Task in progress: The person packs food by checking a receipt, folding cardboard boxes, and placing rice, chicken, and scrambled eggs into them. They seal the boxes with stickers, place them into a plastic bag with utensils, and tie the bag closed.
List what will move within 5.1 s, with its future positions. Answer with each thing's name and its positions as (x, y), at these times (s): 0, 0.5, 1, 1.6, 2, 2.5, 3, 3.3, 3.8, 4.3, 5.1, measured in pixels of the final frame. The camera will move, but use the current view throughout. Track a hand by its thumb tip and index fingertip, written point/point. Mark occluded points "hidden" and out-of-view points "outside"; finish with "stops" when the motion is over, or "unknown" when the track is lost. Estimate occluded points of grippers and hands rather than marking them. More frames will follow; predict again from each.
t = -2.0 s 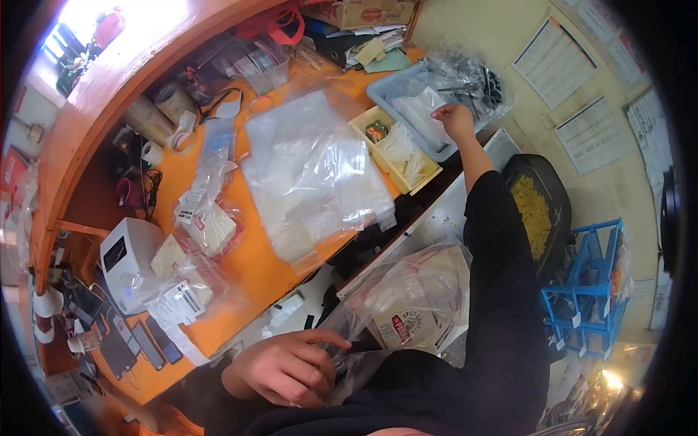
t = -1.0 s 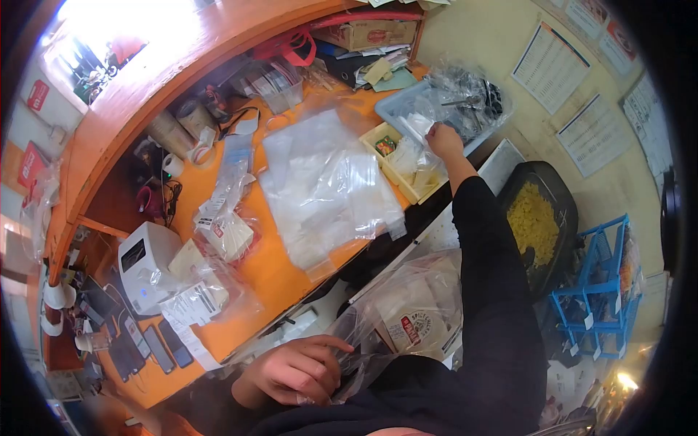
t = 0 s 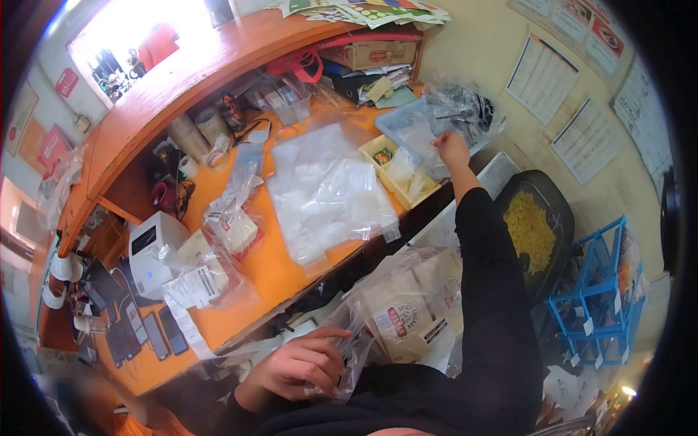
large clear bag of several food boxes: (406, 307) (390, 297) (408, 325) (430, 359) (428, 371) (415, 393) (411, 360) (392, 330) (381, 305) (402, 321) (451, 362)
bunch of thin clear plastic gloves: (423, 142) (421, 132) (432, 131) (392, 362) (412, 380) (425, 294) (428, 211) (412, 157) (411, 150) (418, 152) (418, 152)
single thin clear plastic glove: hidden hidden hidden hidden hidden hidden hidden hidden (377, 150) (411, 102) hidden
left hand: (324, 390)/(332, 392) (313, 376)/(323, 378) (347, 379)/(355, 380) (358, 411)/(361, 408) (368, 411)/(378, 412) (377, 423)/(394, 425) (337, 411)/(342, 412) (320, 399)/(321, 403) (311, 371)/(323, 377) (327, 391)/(334, 396) (362, 400)/(352, 381)
right hand: (435, 143)/(440, 141) (438, 119)/(436, 119) (449, 107)/(448, 108) (386, 391)/(381, 385) (430, 388)/(426, 378) (411, 397)/(410, 392) (471, 196)/(460, 190) (422, 133)/(423, 133) (386, 172)/(381, 170) (429, 90)/(430, 86) (472, 330)/(477, 317)

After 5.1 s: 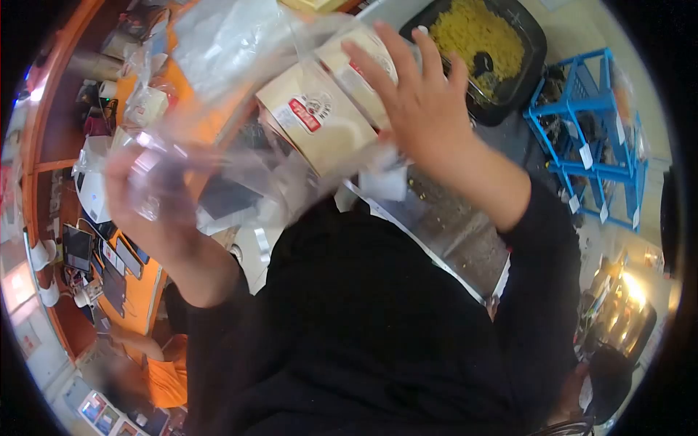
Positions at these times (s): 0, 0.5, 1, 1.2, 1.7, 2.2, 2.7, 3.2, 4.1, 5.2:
large clear bag of several food boxes: (327, 104) (350, 104) (322, 95) (296, 100) (291, 86) (376, 108) (378, 100) (313, 91) (287, 98) (318, 91)
left hand: (155, 171)/(151, 150) (115, 110)/(113, 87) (199, 41)/(144, 13) unknown
right hand: (385, 82)/(378, 53) (380, 10)/outside outside outside (265, 121)/(276, 90) (375, 186)/(400, 174) (324, 89)/(334, 70) (438, 40)/(433, 49) outside outside

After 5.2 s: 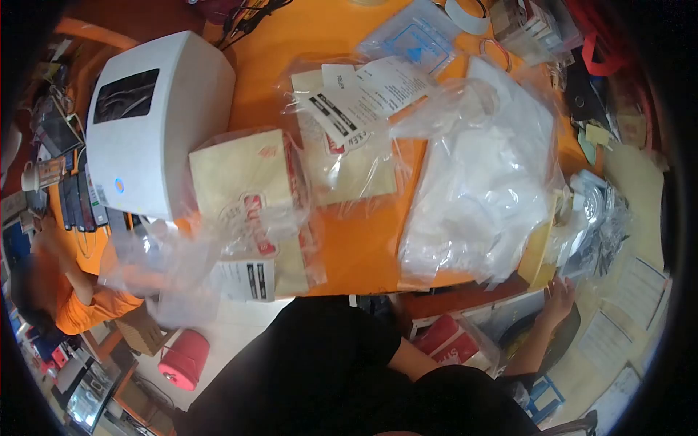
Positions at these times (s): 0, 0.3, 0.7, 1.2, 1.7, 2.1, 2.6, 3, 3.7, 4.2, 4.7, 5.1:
large clear bag of several food boxes: (458, 343) (463, 340) (465, 339) (462, 344) (462, 347) (468, 344) (476, 350) (474, 349) (456, 357) stops
small tied bag with food box and receipt: (251, 213) (251, 213) (251, 213) (251, 213) (251, 213) (251, 213) (251, 213) (251, 213) (256, 215) (212, 158) (266, 240) (252, 347)
left hand: (461, 401)/(465, 395) (466, 400)/(470, 395) (474, 399)/(478, 395) (463, 397)/(467, 394) (466, 396)/(474, 391) (466, 390)/(467, 389) (465, 399)/(469, 393) (463, 392)/(466, 389) (225, 250)/(160, 209) (172, 140)/(172, 109) (163, 286)/(185, 257) (197, 421)/(205, 375)
right hand: (561, 280)/(561, 278) (564, 292)/(563, 288) (535, 396)/(530, 399) (496, 384)/(493, 387) (489, 388)/(486, 391) (479, 388)/(477, 389) (466, 380)/(465, 381) (477, 398)/(469, 396) (476, 426)/(479, 427) (452, 435)/(454, 435) (439, 433)/(440, 432) (438, 426)/(440, 425)

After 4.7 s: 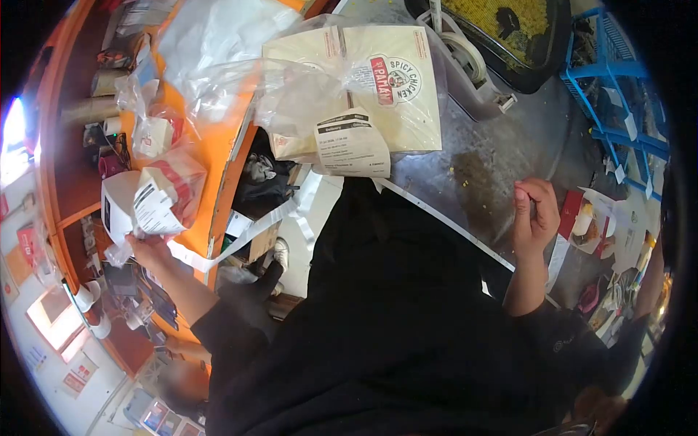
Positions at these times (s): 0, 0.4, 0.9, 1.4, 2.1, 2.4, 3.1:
small tied bag with food box and receipt: (169, 194) (146, 225) (64, 236) (36, 230) hidden (18, 181) hidden
left hand: (126, 235)/(133, 223) (115, 259)/(122, 241) (58, 236)/(66, 206) (38, 323)/(31, 304) unknown
right hand: (515, 189)/(516, 187) (492, 178)/(494, 175) (527, 197)/(528, 194) (546, 145)/(545, 138) outside outside (438, 153)/(443, 150)

